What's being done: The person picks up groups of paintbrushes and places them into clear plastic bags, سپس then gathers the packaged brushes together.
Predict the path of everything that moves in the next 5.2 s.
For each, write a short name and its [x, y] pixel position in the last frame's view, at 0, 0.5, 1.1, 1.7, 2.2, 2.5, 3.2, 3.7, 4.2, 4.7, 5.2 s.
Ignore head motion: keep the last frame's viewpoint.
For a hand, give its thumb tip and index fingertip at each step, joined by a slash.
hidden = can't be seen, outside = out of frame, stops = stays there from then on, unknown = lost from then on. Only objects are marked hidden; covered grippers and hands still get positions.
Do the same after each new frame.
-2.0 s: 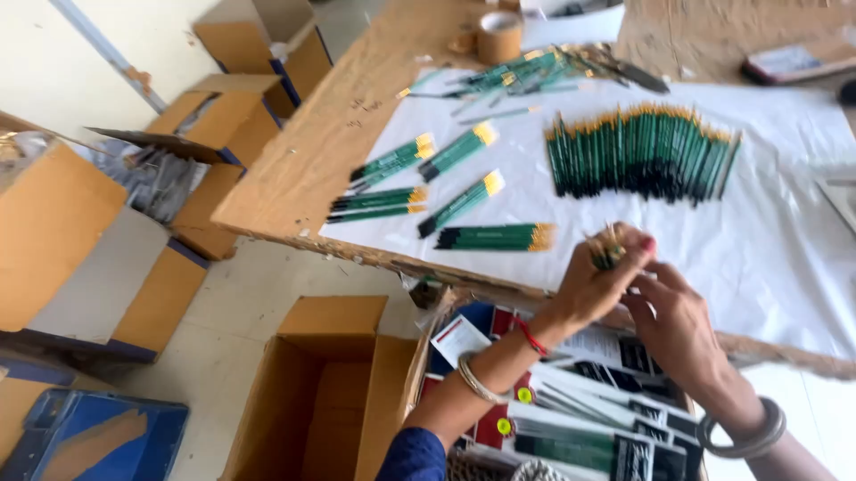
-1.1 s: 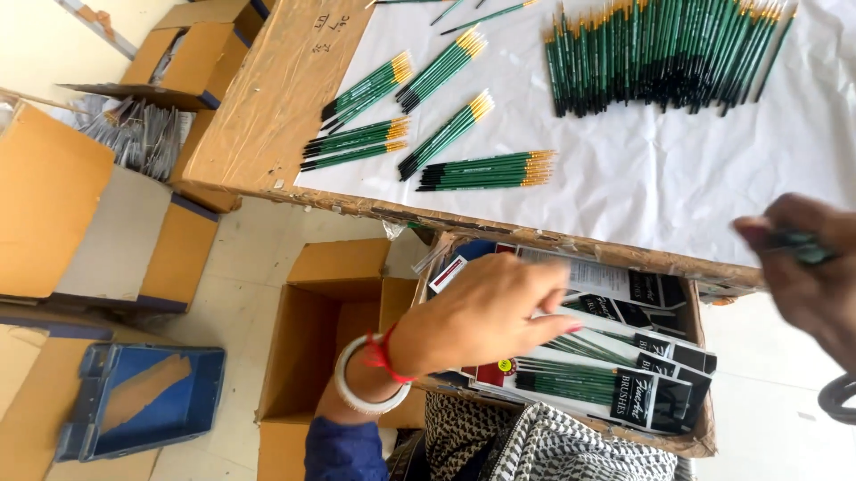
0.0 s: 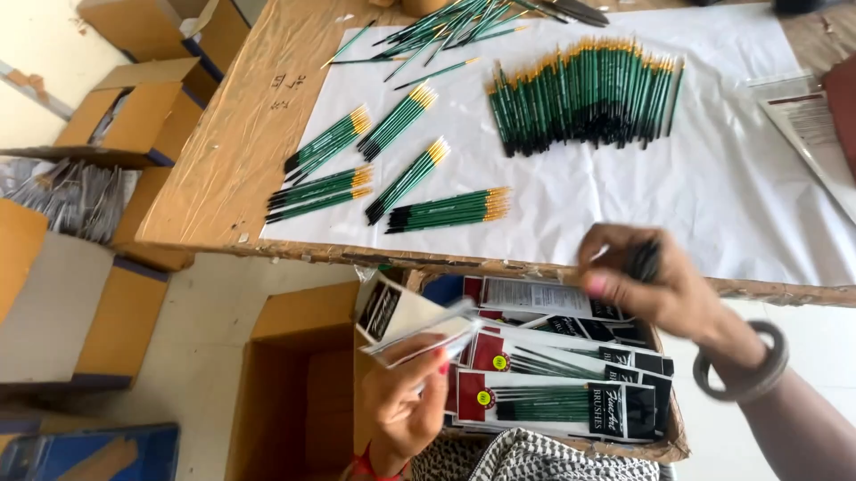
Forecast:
bundle of green paintbrushes: [637, 261] [626, 345] [657, 348] hidden hidden hidden hidden hidden hidden hidden hidden
clear printed plastic bag: [416, 325] [549, 350] [563, 313] [554, 312] [527, 274] [548, 298] [570, 381] [603, 382] [578, 395] [563, 403] [590, 355]
left hand: [439, 365]/[439, 353] [573, 375]/[567, 331] [569, 352]/[588, 336] [556, 293]/[536, 288] [505, 186]/[486, 192] [558, 244]/[551, 244] [566, 330]/[579, 318] [576, 356]/[590, 333] [562, 350]/[565, 339] [521, 368]/[534, 363] [442, 322]/[449, 331]
right hand: [589, 275]/[592, 276] [588, 330]/[584, 340] [607, 319]/[605, 340] [591, 347]/[580, 265] [549, 372]/[551, 368] [552, 383]/[544, 359] [587, 330]/[586, 305] [727, 320]/[723, 305] [616, 357]/[613, 349] [617, 378]/[597, 367] [588, 372]/[605, 306]

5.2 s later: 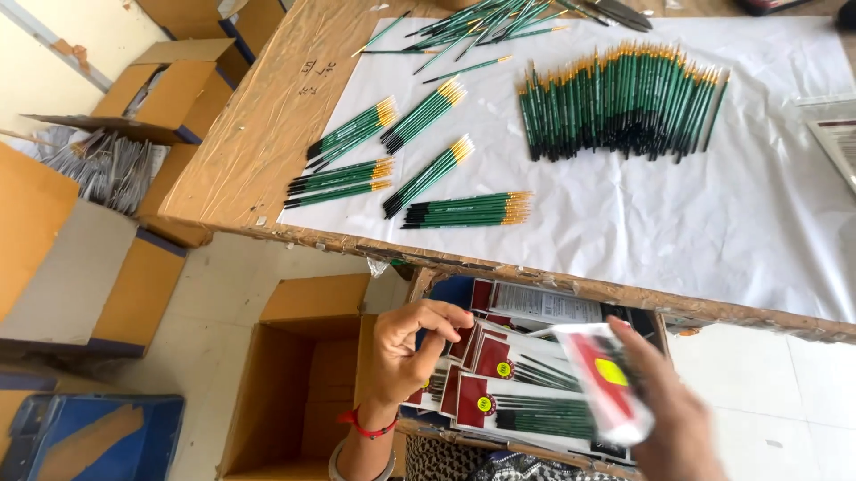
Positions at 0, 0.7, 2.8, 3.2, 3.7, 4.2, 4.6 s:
clear printed plastic bag: [602, 378] [569, 380] hidden hidden hidden hidden hidden
clear printed plastic bag: hidden hidden hidden hidden hidden [655, 343] [596, 379]
small stack of printed plastic bags: hidden outside outside outside outside [651, 334] [596, 368]
left hand: [446, 329]/[453, 340] [494, 314]/[485, 283] [808, 443]/outside outside outside [691, 408]/[691, 341] [594, 403]/[594, 353]
right hand: [597, 395]/[624, 327] [694, 413]/[691, 416] outside outside outside [674, 407]/[696, 360] [617, 365]/[602, 355]

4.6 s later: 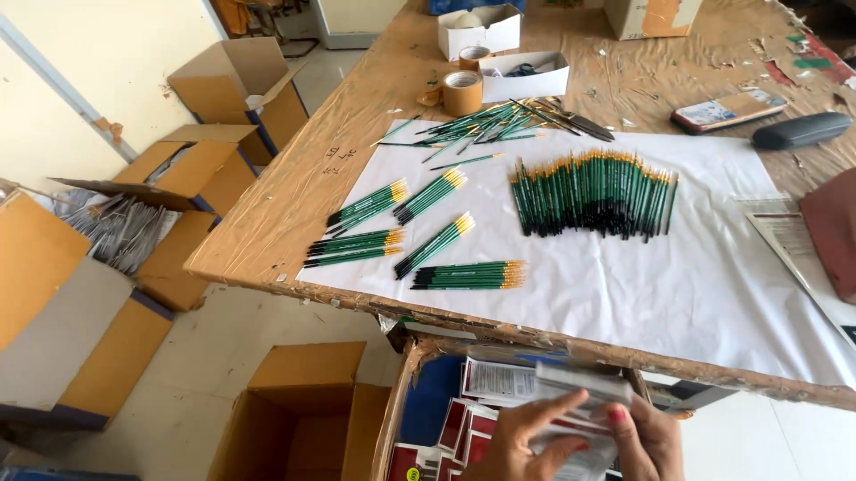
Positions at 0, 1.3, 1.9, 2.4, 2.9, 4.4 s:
bundle of green paintbrushes: [468, 275] [687, 287] [624, 318] hidden hidden hidden
clear printed plastic bag: [582, 421] [553, 383] [584, 407] [595, 385] [587, 429] [582, 454]
clear printed plastic bag: hidden hidden hidden hidden [543, 384] [562, 368]
small stack of printed plastic bags: [582, 412] [549, 374] [580, 410] [585, 377] [543, 391] [561, 372]
left hand: [579, 436]/[578, 388] [559, 415]/[560, 385] [586, 383]/[585, 359] [589, 387]/[567, 373] [551, 389]/[574, 393] [575, 413]/[592, 390]
right hand: [601, 413]/[589, 406] [670, 265]/[662, 304] [609, 278]/[607, 271] [581, 420]/[583, 382] [576, 471]/[575, 456] [623, 423]/[618, 419]

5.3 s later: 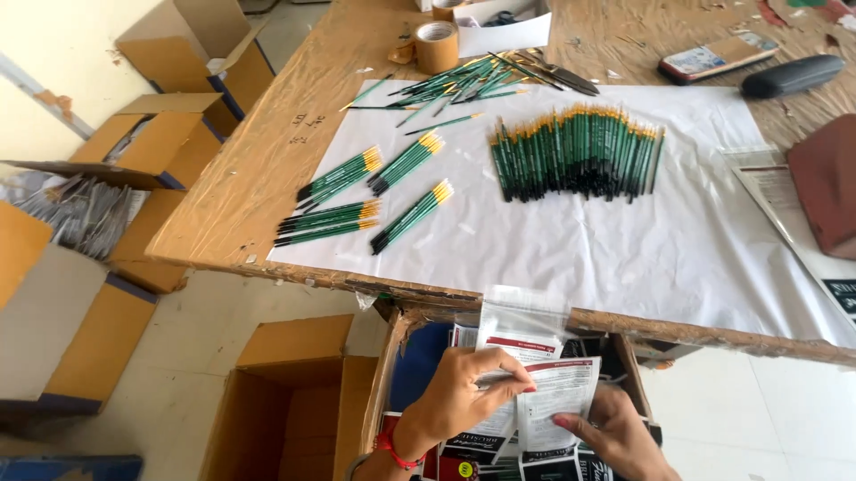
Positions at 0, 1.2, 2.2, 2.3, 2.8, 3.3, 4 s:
bundle of green paintbrushes: [411, 216] [411, 216] [618, 303] [658, 313] [560, 372] hidden hidden
clear printed plastic bag: [508, 361] hidden [504, 336] [531, 333] [545, 376] [569, 365] [561, 414]
clear printed plastic bag: hidden hidden hidden hidden hidden [537, 278] [526, 329]
small stack of printed plastic bags: [506, 363] hidden [494, 326] [521, 320] [529, 353] [535, 319] [520, 355]
right hand: [559, 421]/[554, 400] [418, 241]/[409, 221] [648, 252]/[626, 295] [664, 294]/[630, 344] [548, 346]/[518, 310] [563, 393]/[558, 399] [556, 428]/[553, 421]

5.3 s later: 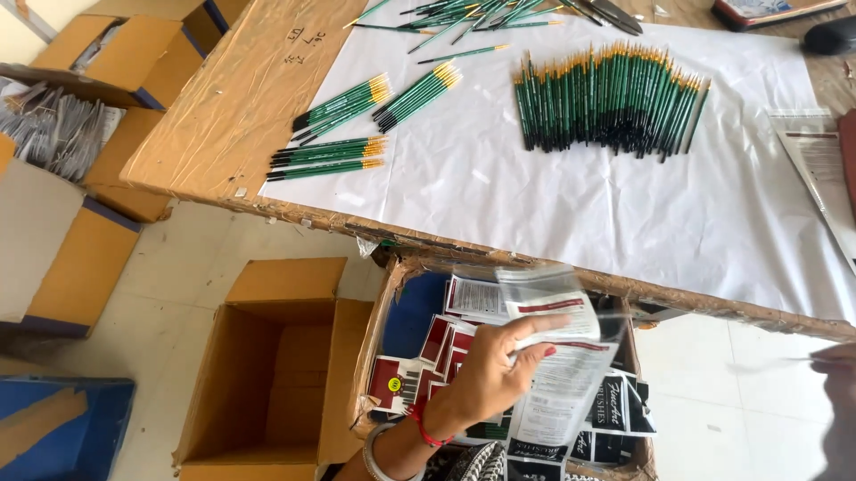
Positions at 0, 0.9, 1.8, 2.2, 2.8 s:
clear printed plastic bag: [559, 401] [555, 412] [535, 386] [510, 368] [468, 366]
clear printed plastic bag: [546, 305] [534, 322] [335, 282] [312, 299] [310, 305]
small stack of printed plastic bags: [543, 307] [530, 328] [335, 285] [312, 302] [310, 307]
pile of packaged paintbrushes: [508, 394] [508, 394] [523, 374] [508, 374] [495, 362]
left hand: [548, 346]/[570, 321] [507, 370]/[524, 368] [367, 321]/[355, 316] [343, 331]/[333, 328] [340, 339]/[329, 335]
right hand: [817, 366]/[802, 369] [613, 380]/[599, 377] [531, 422]/[527, 344] [489, 404]/[475, 339] [486, 353]/[484, 307]

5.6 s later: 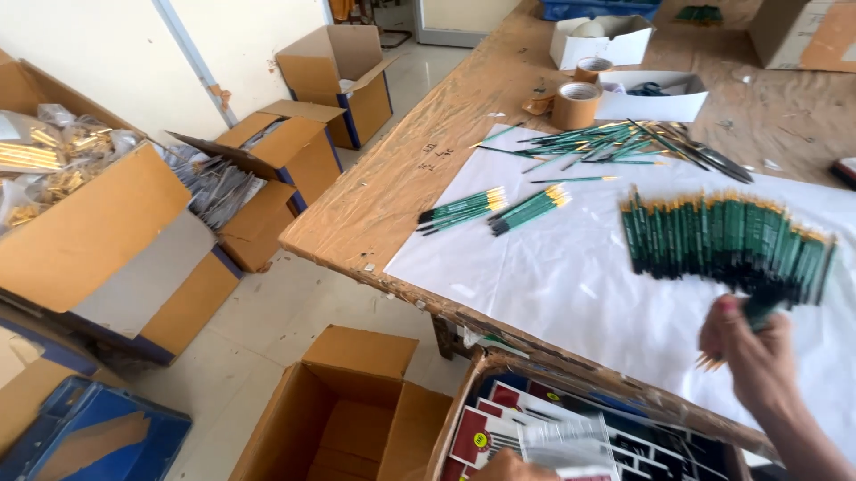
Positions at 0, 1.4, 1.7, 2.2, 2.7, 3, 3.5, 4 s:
small stack of printed plastic bags: hidden [644, 433] [609, 428] [648, 444] [657, 462] [665, 466] [613, 444] [634, 441]
right hand: [740, 303]/[730, 336] outside outside outside outside outside outside outside

